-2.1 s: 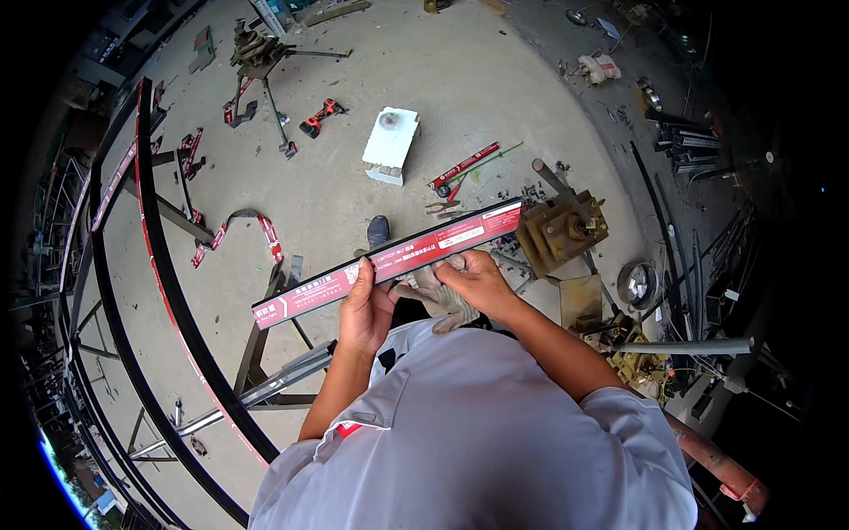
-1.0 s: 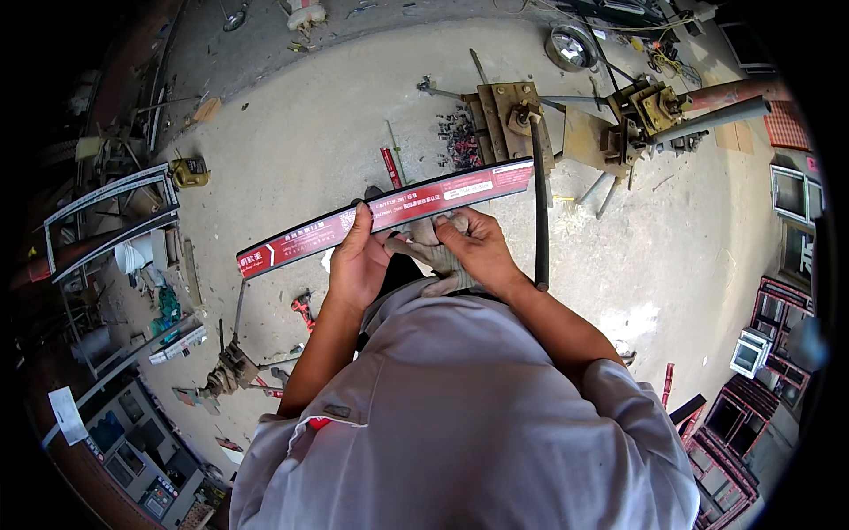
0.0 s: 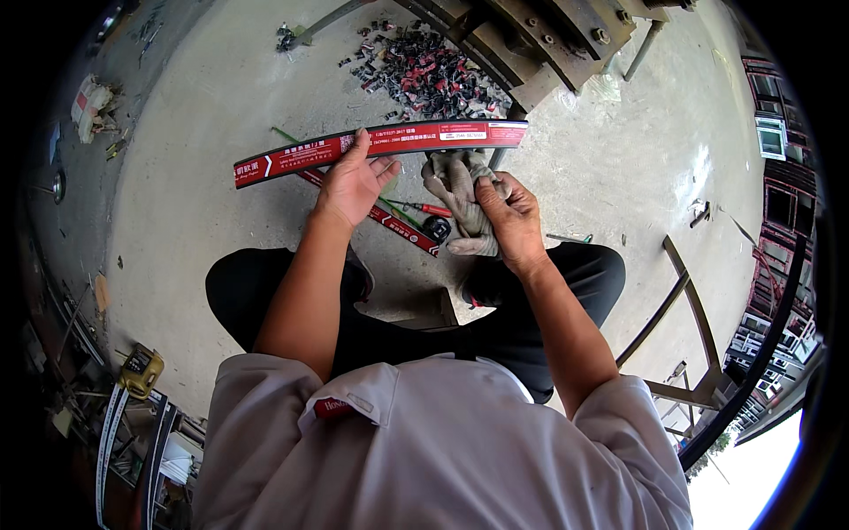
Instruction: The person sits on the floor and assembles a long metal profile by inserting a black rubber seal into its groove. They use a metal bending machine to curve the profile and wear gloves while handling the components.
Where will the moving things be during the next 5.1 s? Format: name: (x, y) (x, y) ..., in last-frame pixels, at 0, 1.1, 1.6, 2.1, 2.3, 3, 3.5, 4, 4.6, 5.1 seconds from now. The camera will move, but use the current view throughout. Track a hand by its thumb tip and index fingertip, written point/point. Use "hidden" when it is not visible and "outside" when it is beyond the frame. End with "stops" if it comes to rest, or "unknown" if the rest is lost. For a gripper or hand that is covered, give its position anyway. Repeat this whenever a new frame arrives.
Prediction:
striped work glove: (454, 179) (433, 174) (444, 186) (453, 202) (460, 207) (434, 216) (438, 211) (417, 203) (414, 198) (408, 203)
striped work glove: (472, 228) (440, 251) (447, 252) (443, 271) (440, 265) (441, 261) (437, 257) hidden hidden hidden
left hand: (360, 132)/(374, 136) (421, 172)/(430, 153) (448, 206)/(442, 160) (458, 216)/(447, 172) (455, 212)/(452, 188) (429, 213)/(429, 206) (428, 224)/(434, 213) (408, 199)/(425, 187) (421, 193)/(432, 173) (421, 167)/(447, 168)
right hand: (482, 183)/(470, 185) (445, 229)/(446, 219) (452, 238)/(472, 209) (454, 240)/(461, 233) (453, 238)/(459, 224) (432, 218)/(440, 221) (432, 212)/(435, 217) (417, 245)/(427, 246) (398, 265)/(410, 264) (400, 262)/(416, 268)

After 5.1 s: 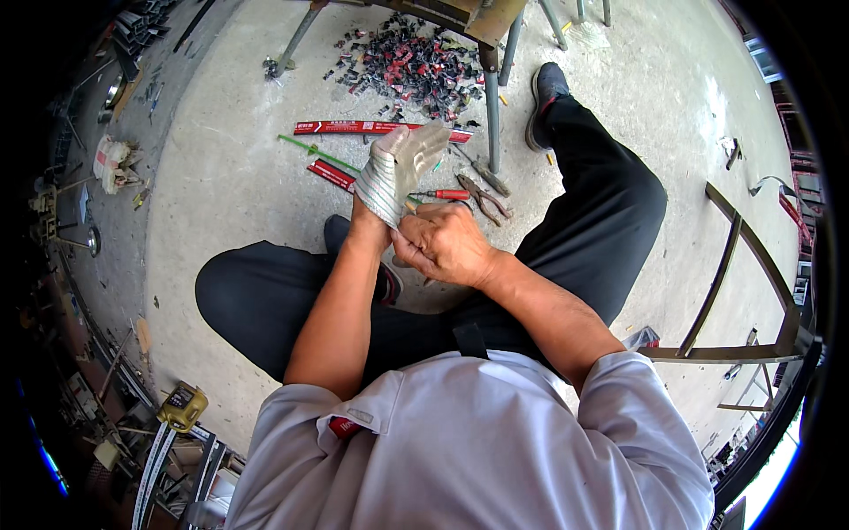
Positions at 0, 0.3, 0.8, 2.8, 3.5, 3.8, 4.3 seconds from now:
striped work glove: (398, 170) (387, 179) (368, 190) hidden hidden hidden hidden
striped work glove: hidden hidden hidden (426, 155) (408, 175) (410, 178) (437, 165)
left hand: (405, 129)/(439, 130) (415, 157)/(416, 136) (373, 147)/(376, 132) (408, 155)/(416, 144) (378, 141)/(393, 147) (384, 146)/(399, 152) (440, 179)/(431, 194)
right hand: (400, 238)/(421, 242) (399, 253)/(418, 254) (392, 275)/(410, 271) (446, 165)/(457, 136) (428, 203)/(420, 174) (435, 190)/(433, 177) (451, 176)/(454, 164)

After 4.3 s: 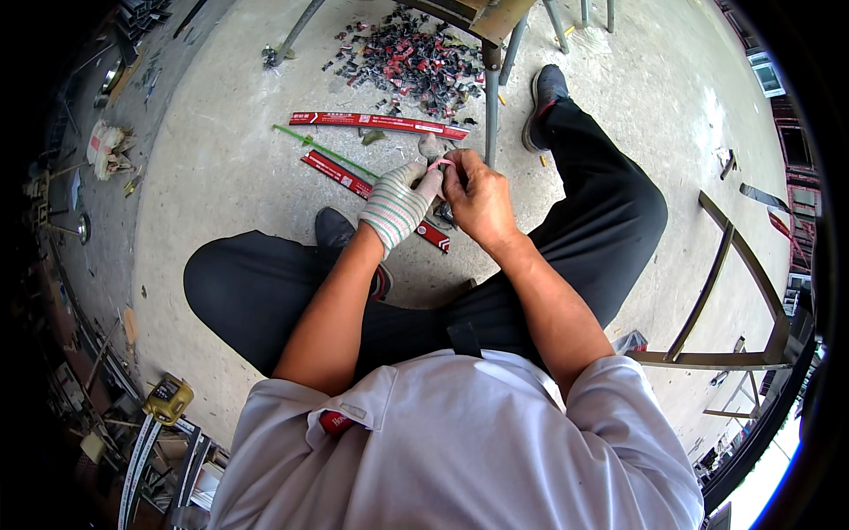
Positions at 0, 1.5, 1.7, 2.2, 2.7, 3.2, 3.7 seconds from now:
striped work glove: (436, 159) (488, 155) (476, 155) (489, 165) (479, 160) hidden hidden
left hand: (439, 174)/(429, 189) (479, 227)/(470, 226) (482, 232)/(473, 232) (485, 249)/(475, 246) (464, 203)/(455, 198) (475, 230)/(472, 222) (430, 159)/(426, 158)
right hand: (451, 170)/(454, 158) (470, 119)/(449, 121) (467, 119)/(446, 127) (467, 125)/(454, 130) (454, 151)/(448, 124) (437, 184)/(437, 157) (545, 26)/(535, 28)

